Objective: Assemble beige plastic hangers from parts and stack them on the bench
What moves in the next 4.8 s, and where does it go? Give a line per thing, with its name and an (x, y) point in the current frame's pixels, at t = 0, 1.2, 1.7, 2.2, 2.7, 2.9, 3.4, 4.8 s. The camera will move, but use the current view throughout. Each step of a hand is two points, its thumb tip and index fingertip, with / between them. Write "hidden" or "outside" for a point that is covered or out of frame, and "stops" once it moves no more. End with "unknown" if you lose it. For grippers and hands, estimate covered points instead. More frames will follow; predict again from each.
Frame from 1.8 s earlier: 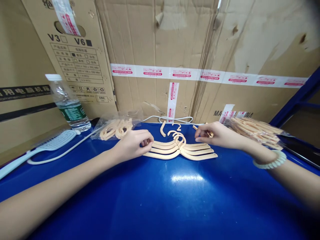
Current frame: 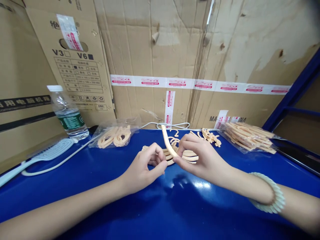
beige plastic hanger arm: (167, 143) (152, 148) (151, 146) (153, 151) (156, 155) (156, 156) (155, 166) (159, 155)
beige plastic hanger hook: (176, 132) (176, 133) (183, 141) (190, 136) (185, 144) (191, 148) (184, 148) (186, 155)
left hand: (167, 162)/(161, 161) (165, 153)/(167, 153) (166, 152)/(167, 153) (171, 162)/(168, 160) (173, 167)/(168, 166) (173, 167)/(168, 166) (173, 172)/(172, 172) (176, 176)/(168, 165)
right hand: (174, 158)/(181, 160) (178, 137)/(174, 136) (187, 141)/(182, 141) (193, 140)/(188, 138) (183, 163)/(182, 155) (182, 164)/(183, 161) (180, 164)/(178, 166) (176, 169)/(179, 172)

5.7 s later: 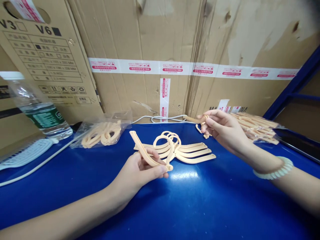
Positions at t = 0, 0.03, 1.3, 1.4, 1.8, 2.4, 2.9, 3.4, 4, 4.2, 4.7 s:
beige plastic hanger arm: (145, 154) (145, 154) (149, 161) (149, 160) (153, 155) (150, 154) (147, 145) (154, 168) (159, 170) (160, 166) (160, 160)
beige plastic hanger hook: (169, 142) (168, 142) (161, 163) (160, 162) (164, 158) (172, 151) (173, 126) (179, 142) (179, 147) (177, 143) (175, 140)
beige plastic hanger arm: (194, 121) (193, 123) (184, 148) (184, 148) (184, 150) (186, 150) (194, 147) (198, 165) (194, 170) (190, 162) (187, 158)
left hand: (168, 167)/(158, 159) (168, 167)/(157, 159) (173, 180)/(165, 168) (173, 180)/(165, 169) (173, 179)/(168, 166) (172, 176)/(167, 157) (148, 143)/(145, 142) (143, 167)/(141, 167) (158, 171)/(160, 173) (158, 168)/(161, 167) (168, 181)/(167, 149)
right hand: (205, 118)/(203, 117) (204, 119)/(202, 118) (176, 176)/(175, 168) (176, 174)/(175, 166) (176, 173)/(177, 171) (172, 180)/(175, 171) (203, 147)/(204, 145) (208, 166)/(213, 162) (199, 170)/(207, 166) (196, 159)/(202, 159) (177, 170)/(179, 144)

